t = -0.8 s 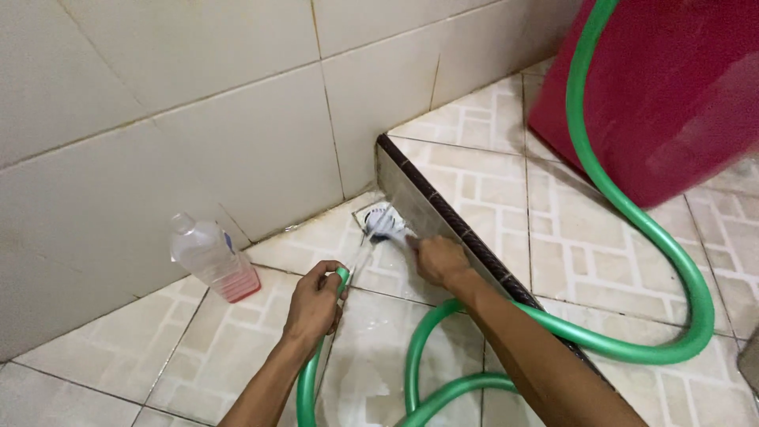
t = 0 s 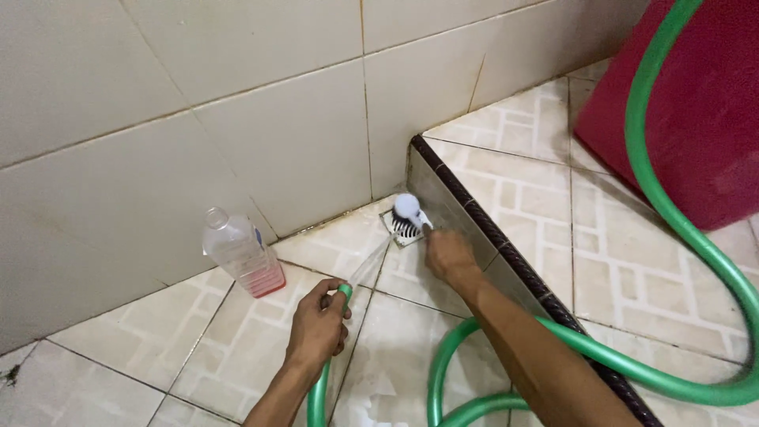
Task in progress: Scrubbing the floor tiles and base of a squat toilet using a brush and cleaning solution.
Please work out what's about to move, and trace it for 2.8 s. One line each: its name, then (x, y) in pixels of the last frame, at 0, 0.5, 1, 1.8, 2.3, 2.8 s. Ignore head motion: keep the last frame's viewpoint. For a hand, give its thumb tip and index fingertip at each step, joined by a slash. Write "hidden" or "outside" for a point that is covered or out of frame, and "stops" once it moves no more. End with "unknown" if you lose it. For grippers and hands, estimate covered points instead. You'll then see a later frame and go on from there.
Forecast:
white scrub brush: (413, 212) (412, 208) (398, 204) (344, 227) (323, 245) (364, 256)
left hand: (343, 293)/(349, 287) (333, 291)/(340, 282) (329, 289)/(332, 278) (323, 288)/(327, 276) (321, 288)/(324, 275) (335, 294)/(337, 281)
right hand: (431, 241)/(423, 230) (429, 242)/(434, 253) (414, 241)/(410, 233) (389, 247)/(372, 231) (369, 274)/(351, 249) (417, 281)/(407, 264)

